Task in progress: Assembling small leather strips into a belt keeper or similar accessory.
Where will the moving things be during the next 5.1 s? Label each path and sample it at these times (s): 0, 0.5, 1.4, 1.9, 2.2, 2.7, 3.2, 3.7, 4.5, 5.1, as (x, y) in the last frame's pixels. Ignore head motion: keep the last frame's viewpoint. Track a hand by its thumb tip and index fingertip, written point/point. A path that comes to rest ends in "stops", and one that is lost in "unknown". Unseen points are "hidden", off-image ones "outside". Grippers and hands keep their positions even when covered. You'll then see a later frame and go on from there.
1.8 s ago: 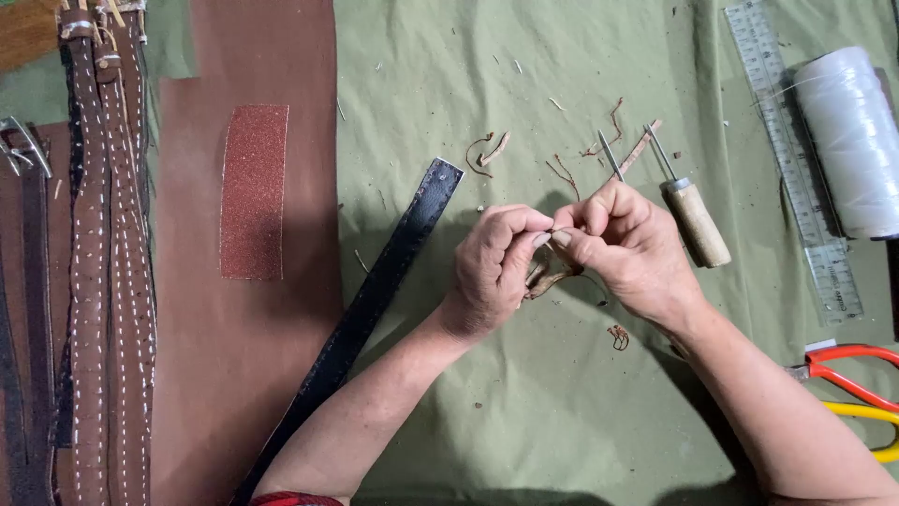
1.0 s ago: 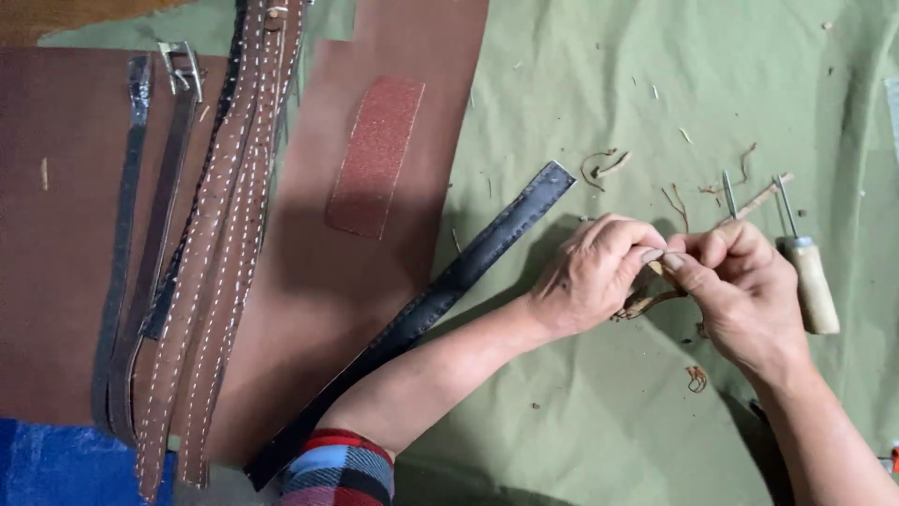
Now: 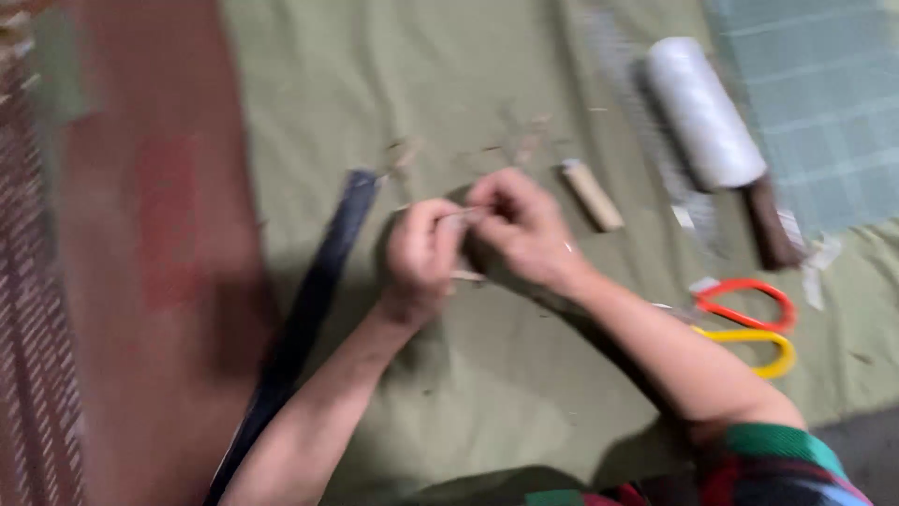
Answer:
small frame of tan leather strips tied with brown thread: (466, 242) (552, 234) (547, 213) (552, 227) (562, 239) (552, 239) (546, 228) (542, 224) (553, 224) (539, 235)
left hand: (454, 215)/(457, 213) (526, 192)/(538, 195) (532, 188)/(535, 177) (532, 193)/(543, 188) (527, 189)/(538, 191) (524, 187)/(539, 192) (519, 181)/(527, 185) (517, 183)/(523, 185) (517, 186)/(526, 189) (530, 192)/(528, 181)
right hand: (472, 220)/(470, 202) (565, 194)/(580, 184) (585, 181)/(569, 162) (570, 192)/(569, 188) (567, 195)/(568, 198) (561, 201)/(562, 202) (565, 200)/(558, 198) (553, 200)/(555, 182) (557, 208)/(553, 205) (562, 204)/(559, 202)

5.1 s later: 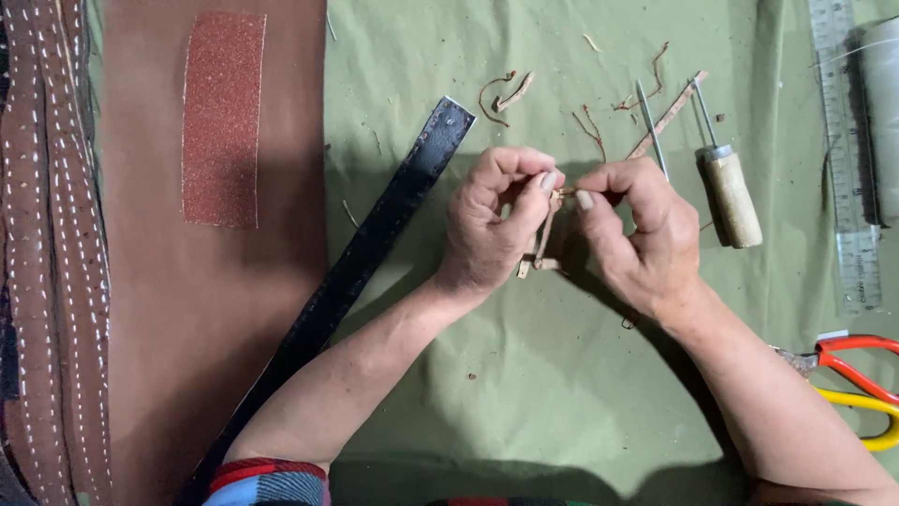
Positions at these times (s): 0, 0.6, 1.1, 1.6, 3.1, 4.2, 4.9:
small frame of tan leather strips tied with brown thread: (556, 228) (577, 232) (569, 243) (582, 247) (574, 217) (575, 212) (576, 208)
left hand: (550, 177)/(548, 164) (566, 194)/(568, 177) (568, 209)/(572, 187) (568, 218)/(573, 200) (562, 212)/(568, 200) stops
right hand: (587, 192)/(583, 190) (598, 184)/(598, 177) (595, 191)/(578, 190) (596, 193)/(574, 195) (581, 197)/(582, 201) (594, 204)/(604, 179) (590, 207)/(613, 190)

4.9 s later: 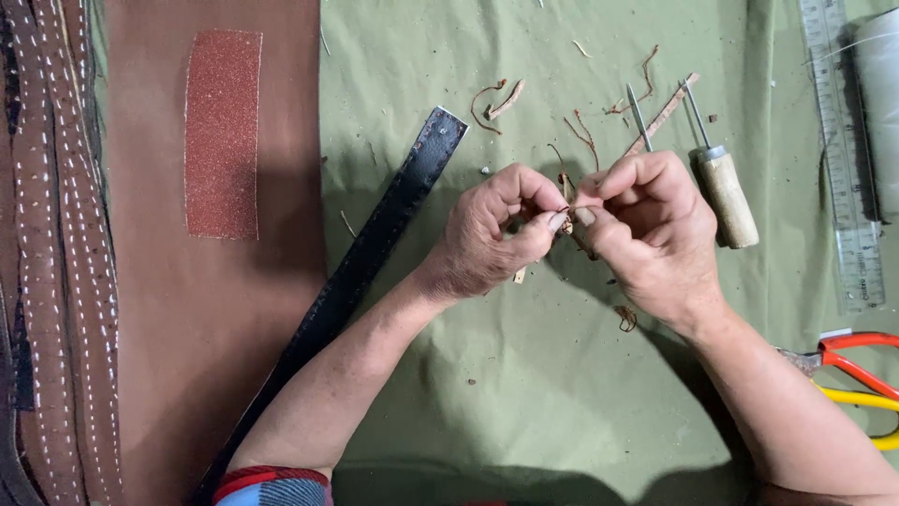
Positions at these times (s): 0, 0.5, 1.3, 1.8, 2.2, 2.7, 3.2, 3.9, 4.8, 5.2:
small frame of tan leather strips tied with brown thread: (567, 212) (582, 233) (555, 201) (563, 201) (565, 209) (584, 212) (576, 212) (565, 200) (562, 204) (568, 209)
left hand: (554, 219)/(557, 211) (560, 217)/(554, 217) (555, 214)/(556, 217) (548, 203)/(548, 179) (556, 206)/(554, 180) (559, 209)/(564, 174) (552, 197)/(558, 197) (537, 178)/(544, 174) (567, 202)/(558, 182) (551, 200)/(551, 194)
right hand: (581, 210)/(603, 194) (583, 210)/(601, 179) (559, 232)/(570, 205) (603, 187)/(598, 196) (580, 207)/(574, 194) (601, 192)/(591, 184) (591, 191)/(583, 202) (573, 204)/(571, 196) (574, 198)/(568, 184) (570, 203)/(565, 189)

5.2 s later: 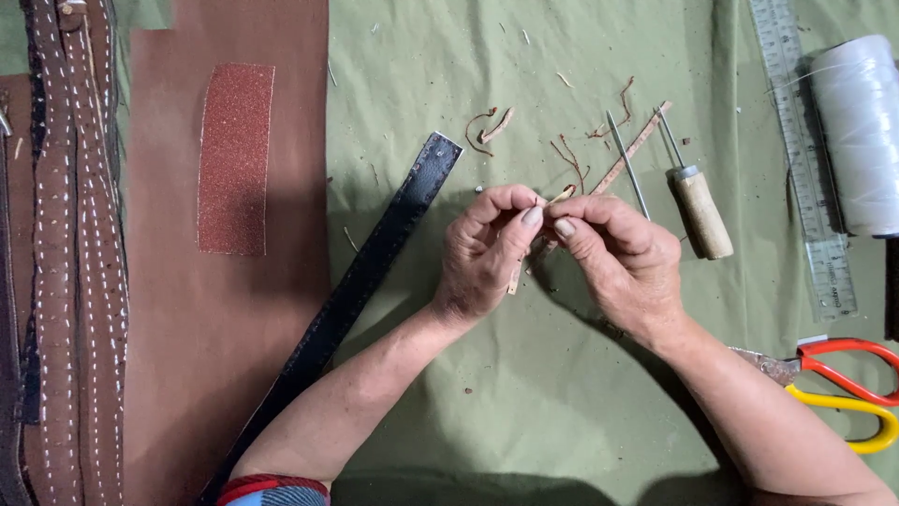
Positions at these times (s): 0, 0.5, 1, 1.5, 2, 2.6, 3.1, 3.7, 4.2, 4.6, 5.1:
right hand: (555, 221)/(550, 208) (558, 221)/(554, 215) (552, 238)/(542, 235) (564, 224)/(560, 217) (558, 228)/(576, 218) (559, 226)/(569, 217) (563, 224)/(564, 217) (565, 218)/(561, 223) stops

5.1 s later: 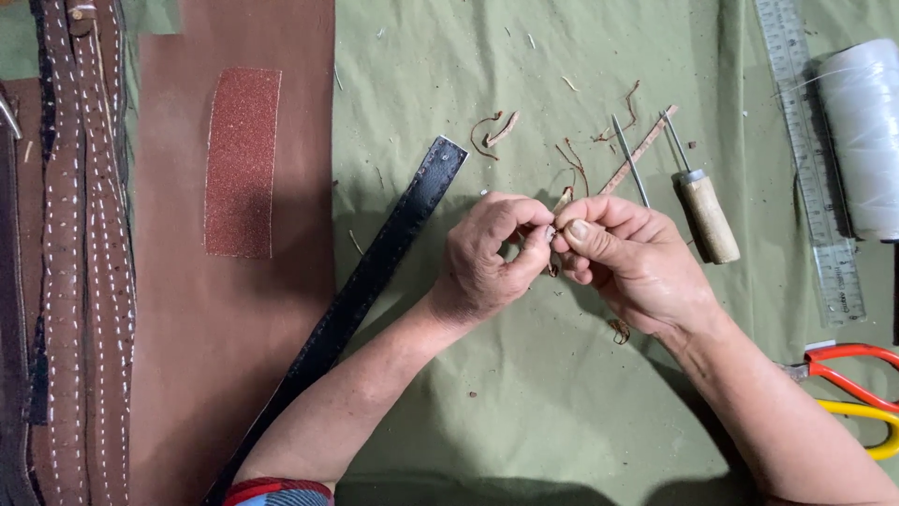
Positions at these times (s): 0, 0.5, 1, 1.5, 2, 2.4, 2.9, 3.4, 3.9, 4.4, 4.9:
small frame of tan leather strips tied with brown thread: (559, 235) (560, 235) (565, 244) (568, 238) (566, 244) (563, 244) (565, 243) (568, 261) (567, 268) (560, 271) (567, 287)
left hand: (545, 222)/(548, 218) (536, 215)/(537, 206) (541, 217)/(539, 211) (530, 209)/(534, 210) (532, 212)/(535, 211) (524, 207)/(532, 209) (527, 199)/(531, 204) (543, 218)/(543, 218) (549, 226)/(547, 229) (541, 236)/(543, 238) (552, 241)/(556, 242)
right hand: (569, 227)/(560, 223) (568, 219)/(578, 189) (567, 219)/(572, 200) (607, 197)/(600, 184) (570, 213)/(572, 204) (565, 230)/(563, 226) (585, 205)/(574, 204) (565, 225)/(565, 221) (559, 234)/(561, 227) (567, 239)/(559, 235) (570, 230)/(575, 219)

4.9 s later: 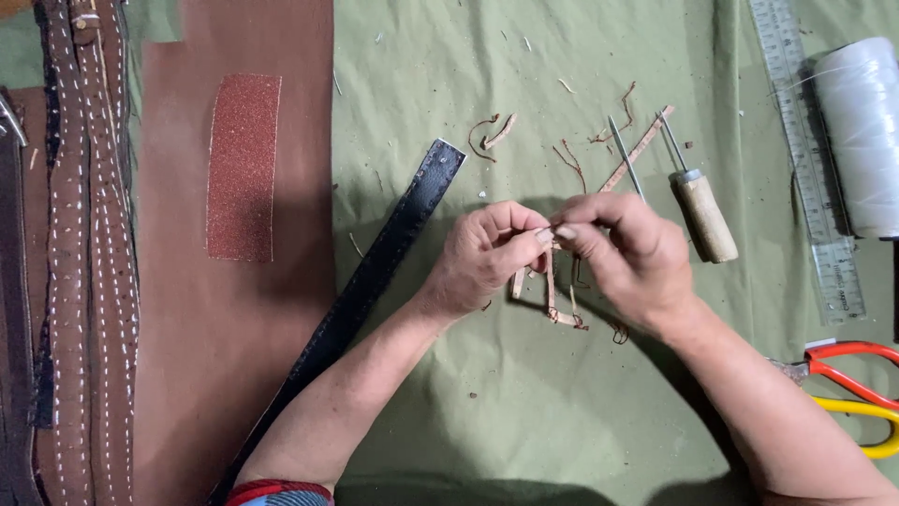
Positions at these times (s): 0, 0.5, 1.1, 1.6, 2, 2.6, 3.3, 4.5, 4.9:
small frame of tan leather strips tied with brown thread: (562, 284) (562, 281) (559, 288) (555, 265) (557, 267) (552, 280) stops
left hand: (547, 238)/(551, 240) (544, 241)/(547, 240) (541, 246)/(549, 246) (539, 222)/(543, 222) (538, 224)/(538, 230) (533, 240)/(532, 243) (534, 241)/(540, 242) stops
right hand: (565, 227)/(570, 217) (566, 227)/(577, 214) (576, 216)/(573, 202) (561, 233)/(560, 224) (559, 233)/(563, 232) (557, 236)/(551, 244) (564, 233)/(561, 227) (564, 224)/(555, 210) (558, 233)/(556, 219)

